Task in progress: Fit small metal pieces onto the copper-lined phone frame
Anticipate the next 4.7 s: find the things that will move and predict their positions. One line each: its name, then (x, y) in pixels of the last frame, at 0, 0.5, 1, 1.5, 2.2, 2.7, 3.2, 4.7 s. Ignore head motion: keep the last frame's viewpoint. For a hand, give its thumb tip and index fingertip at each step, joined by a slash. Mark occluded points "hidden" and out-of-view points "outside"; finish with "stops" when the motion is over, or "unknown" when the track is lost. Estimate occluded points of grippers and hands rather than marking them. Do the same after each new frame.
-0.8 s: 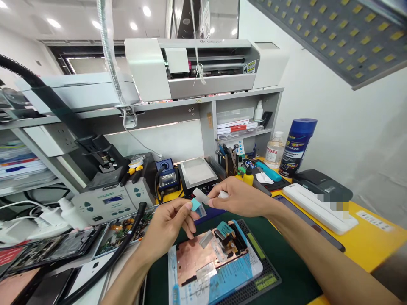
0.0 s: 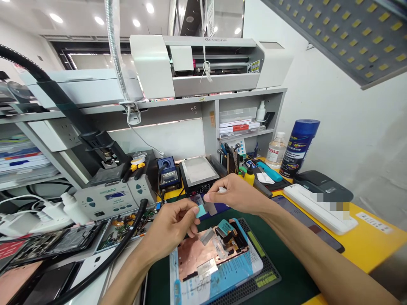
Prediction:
small metal plate with teal tab: (203, 208) (199, 204) (200, 205) (199, 203) (203, 195) (200, 188) (195, 194) (200, 195)
small white wiping cloth: (221, 191) (213, 189) (205, 188) (203, 193) (214, 175) (213, 181) (206, 196) (210, 180)
left hand: (200, 208)/(199, 220) (192, 199)/(193, 210) (194, 199)/(193, 212) (194, 198)/(194, 210) (196, 194)/(200, 200) (196, 198)/(191, 191) (196, 196)/(191, 188) (200, 198)/(197, 194)
right hand: (206, 198)/(209, 204) (209, 187)/(209, 200) (205, 188)/(202, 181) (200, 192)/(202, 202) (216, 167)/(213, 177) (211, 174)/(207, 184) (202, 188)/(202, 199) (210, 171)/(205, 184)

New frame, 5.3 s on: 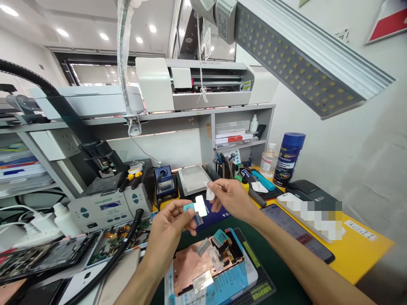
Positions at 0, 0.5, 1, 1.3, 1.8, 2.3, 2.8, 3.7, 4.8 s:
small metal plate with teal tab: (196, 207) (196, 211) (202, 205) (211, 211) stops
small white wiping cloth: (210, 192) (211, 201) (210, 205) (220, 198) (222, 204) (223, 204) (223, 205) (225, 209) (225, 209)
shiny razor blade: (203, 281) (203, 281) (203, 281) (203, 281) (203, 281) (200, 250) (198, 226) (209, 203) (209, 201)
left hand: (196, 208)/(193, 205) (199, 210)/(195, 208) (195, 211)/(192, 203) (187, 236)/(187, 244) (195, 289)/(197, 286) (199, 282)/(197, 289) (195, 231)/(192, 244) (198, 242)/(200, 249) (195, 245)/(195, 246)
right hand: (208, 183)/(209, 194) (198, 202)/(200, 209) (204, 198)/(204, 205) (217, 199)/(217, 202) (224, 202)/(220, 196) (222, 196)/(222, 196) (204, 231)/(201, 232) (215, 203)/(213, 206) (217, 201)/(215, 205)

